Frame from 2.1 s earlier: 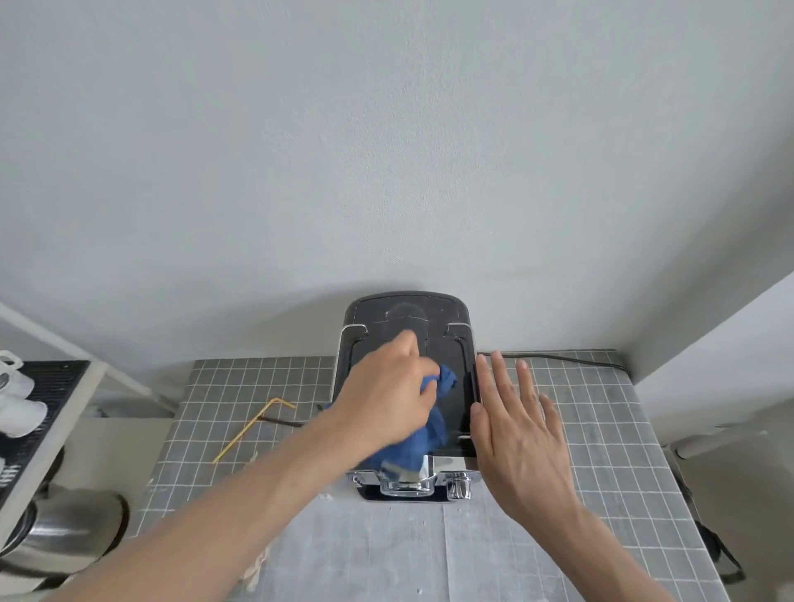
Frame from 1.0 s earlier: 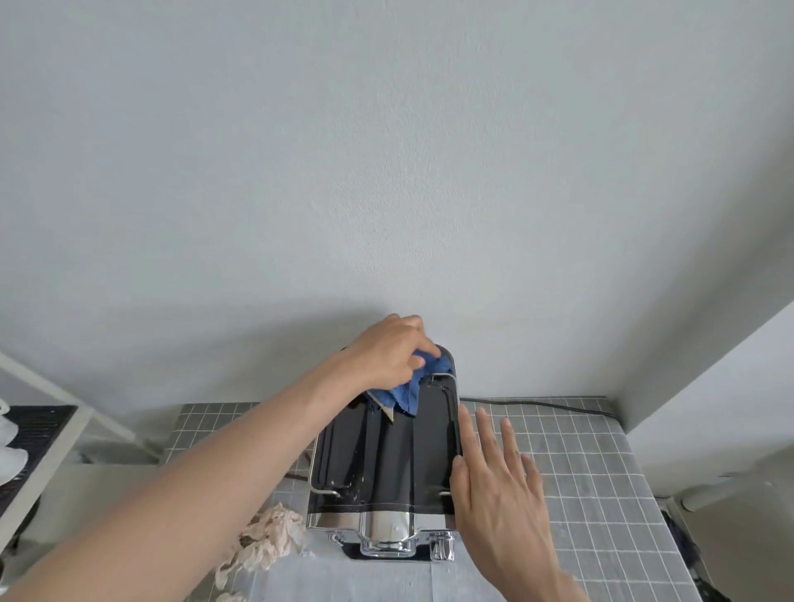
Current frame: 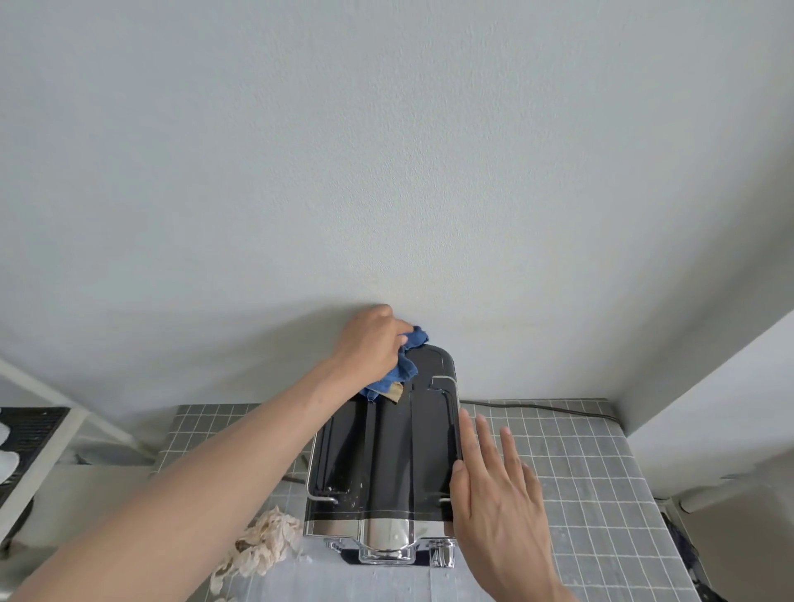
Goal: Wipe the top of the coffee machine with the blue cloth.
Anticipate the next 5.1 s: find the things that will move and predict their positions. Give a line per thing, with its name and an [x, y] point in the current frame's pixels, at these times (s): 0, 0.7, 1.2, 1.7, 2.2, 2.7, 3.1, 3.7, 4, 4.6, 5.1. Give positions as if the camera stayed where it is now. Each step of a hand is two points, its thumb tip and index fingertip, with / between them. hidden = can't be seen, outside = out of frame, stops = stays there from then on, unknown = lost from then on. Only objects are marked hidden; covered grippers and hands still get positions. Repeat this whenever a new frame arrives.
blue cloth: [397, 367] [325, 383] [419, 363] [360, 375] [360, 376] [391, 375] [369, 380] [368, 368] [362, 391] [355, 486] [349, 470]
left hand: [399, 334]/[398, 344] [332, 351]/[329, 362] [424, 353]/[438, 345] [359, 360]/[374, 360] [379, 353]/[389, 352] [417, 352]/[424, 347] [399, 365]/[403, 364] [375, 346]/[386, 339] [357, 367]/[370, 361] [359, 464]/[359, 467] [358, 447]/[361, 440]

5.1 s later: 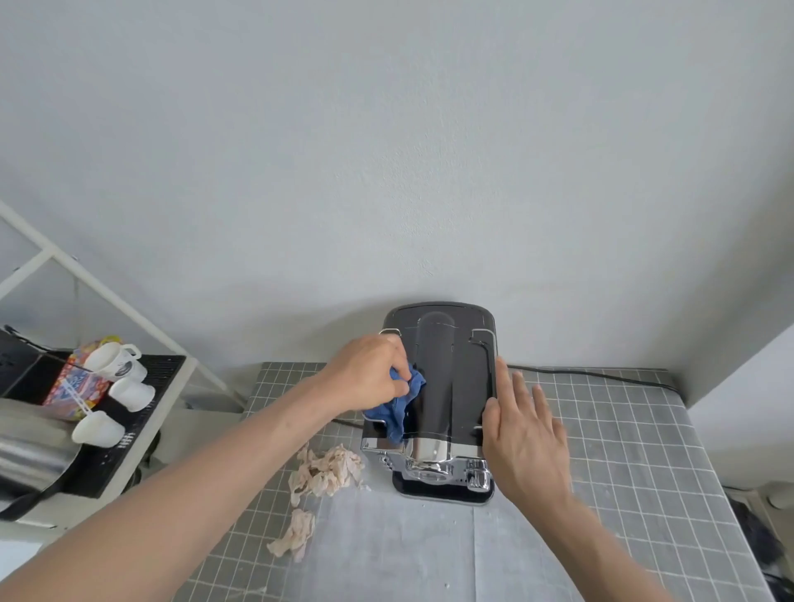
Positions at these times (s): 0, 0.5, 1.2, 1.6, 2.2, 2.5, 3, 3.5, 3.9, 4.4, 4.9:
blue cloth: [397, 402] [399, 416] [417, 406] [417, 435] [422, 436] [425, 422] [422, 384] [374, 359] [375, 374] [375, 359] [398, 399]
left hand: [405, 383]/[408, 379] [396, 405]/[404, 408] [434, 407]/[439, 407] [453, 404]/[458, 408] [456, 387]/[452, 397] [454, 380]/[452, 385] [435, 353]/[439, 352] [408, 388]/[404, 337] [407, 408]/[412, 354] [414, 383]/[397, 328] [432, 449]/[420, 424]
right hand: [498, 402]/[505, 357] [501, 406]/[502, 361] [499, 407]/[497, 365] [497, 406]/[500, 360] [497, 403]/[503, 360] [496, 403]/[503, 360] [497, 402]/[504, 360] [500, 403]/[499, 365] [500, 405]/[492, 373] [497, 401]/[501, 360] [499, 403]/[498, 364]

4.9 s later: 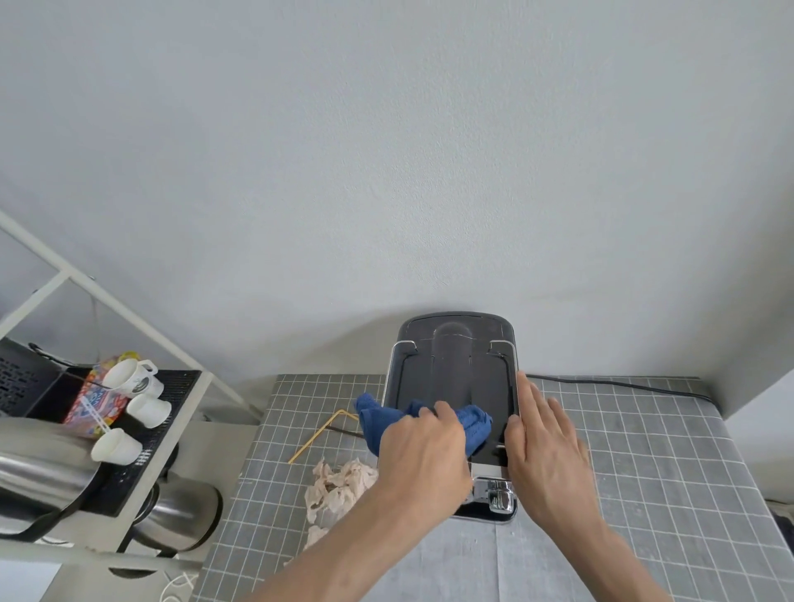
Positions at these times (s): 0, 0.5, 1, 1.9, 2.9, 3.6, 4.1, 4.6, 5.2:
blue cloth: [416, 417] [406, 357] [438, 343] [449, 339] [478, 340] [477, 327] [437, 337] [418, 359] [445, 343]
left hand: [453, 470]/[439, 443] [458, 376]/[440, 323] [450, 359]/[438, 350] [462, 341]/[464, 315] [473, 326]/[516, 311] [470, 326]/[500, 310] [436, 326]/[445, 309] [415, 332]/[424, 307] [432, 350]/[455, 325]

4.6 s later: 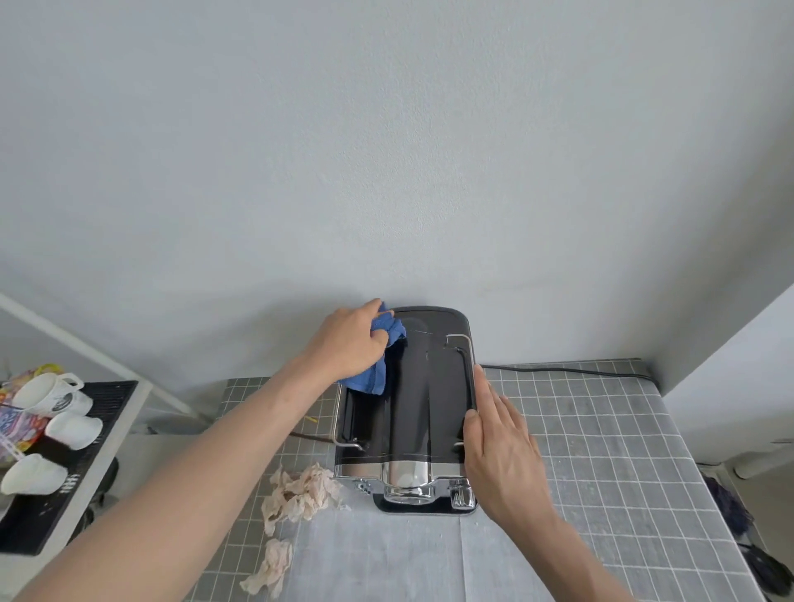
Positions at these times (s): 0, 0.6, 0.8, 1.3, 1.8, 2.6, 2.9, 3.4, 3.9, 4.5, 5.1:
blue cloth: [375, 357] [403, 339] [385, 337] [366, 419] [286, 434] [305, 440] [301, 447] [314, 438] [321, 448] [330, 469] [330, 461]
left hand: [370, 329]/[380, 303] [389, 347]/[412, 320] [386, 362]/[400, 333] [378, 462]/[385, 431] [273, 402]/[258, 379] [349, 423]/[354, 437] [334, 421]/[333, 429] [355, 435]/[359, 426] [365, 435]/[372, 424] [362, 425]/[365, 421] [373, 446]/[376, 426]
right hand: [479, 414]/[476, 368] [479, 416]/[478, 364] [479, 415]/[475, 367] [479, 419]/[469, 383] [482, 420]/[474, 372] stops

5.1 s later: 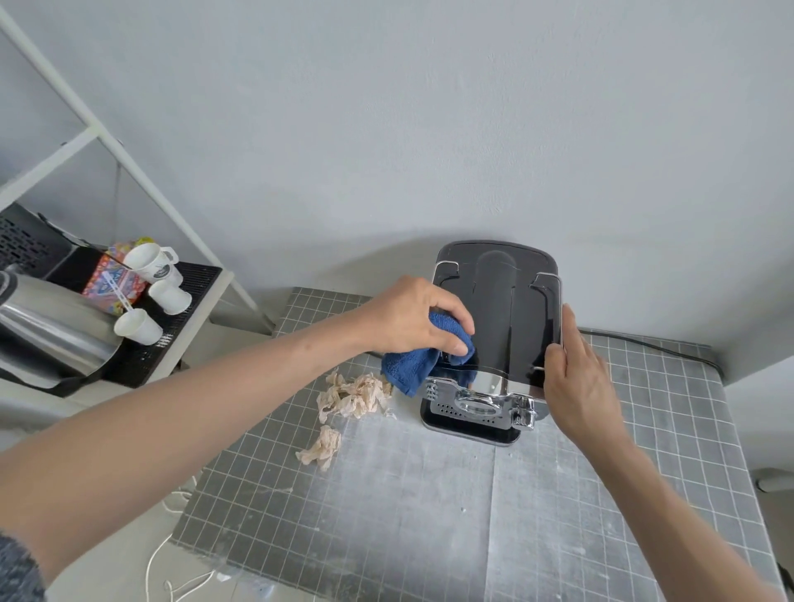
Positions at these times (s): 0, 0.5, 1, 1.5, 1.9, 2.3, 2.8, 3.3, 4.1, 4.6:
blue cloth: [422, 355] [422, 405] [435, 418] [440, 414] [427, 404] [416, 387] [415, 403] [419, 330] [401, 339] [403, 342]
left hand: [464, 350]/[469, 334] [418, 362]/[418, 361] [430, 371]/[429, 373] [427, 363]/[424, 369] [420, 353]/[423, 355] [430, 334]/[425, 326] [434, 356]/[433, 347] [451, 308]/[461, 292] [446, 332]/[451, 327] [452, 343]/[452, 336]
right hand: [561, 351]/[567, 307] [560, 351]/[566, 308] [562, 353]/[554, 338] [560, 354]/[564, 311] [561, 351]/[569, 307] [559, 354]/[567, 309] [556, 353]/[564, 306] [563, 355]/[572, 310] [562, 353]/[571, 308] [566, 357]/[563, 337]

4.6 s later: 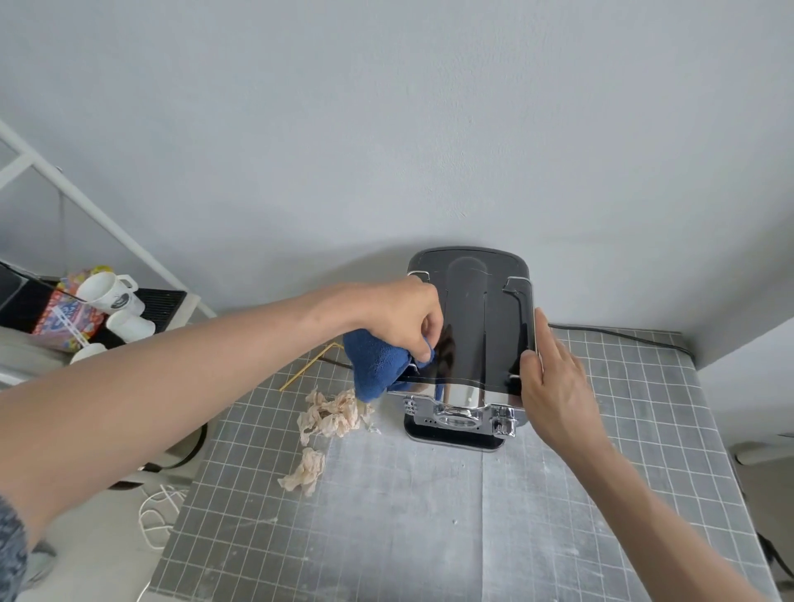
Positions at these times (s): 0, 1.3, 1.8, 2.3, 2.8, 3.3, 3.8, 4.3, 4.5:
blue cloth: [376, 360] [409, 336] [446, 349] [432, 330] [451, 318] [442, 371] [445, 377] [480, 323] [466, 355]
left hand: [427, 356]/[426, 349] [456, 304]/[454, 301] [465, 357]/[472, 350] [475, 306]/[480, 298] [489, 281]/[494, 275] [488, 339]/[497, 334] [502, 363]/[512, 360] [517, 292]/[508, 286] [516, 330]/[505, 322]
right hand: [541, 363]/[538, 341] [541, 364]/[538, 333] [536, 358]/[538, 308] [539, 357]/[532, 317] [540, 355]/[539, 315] stops

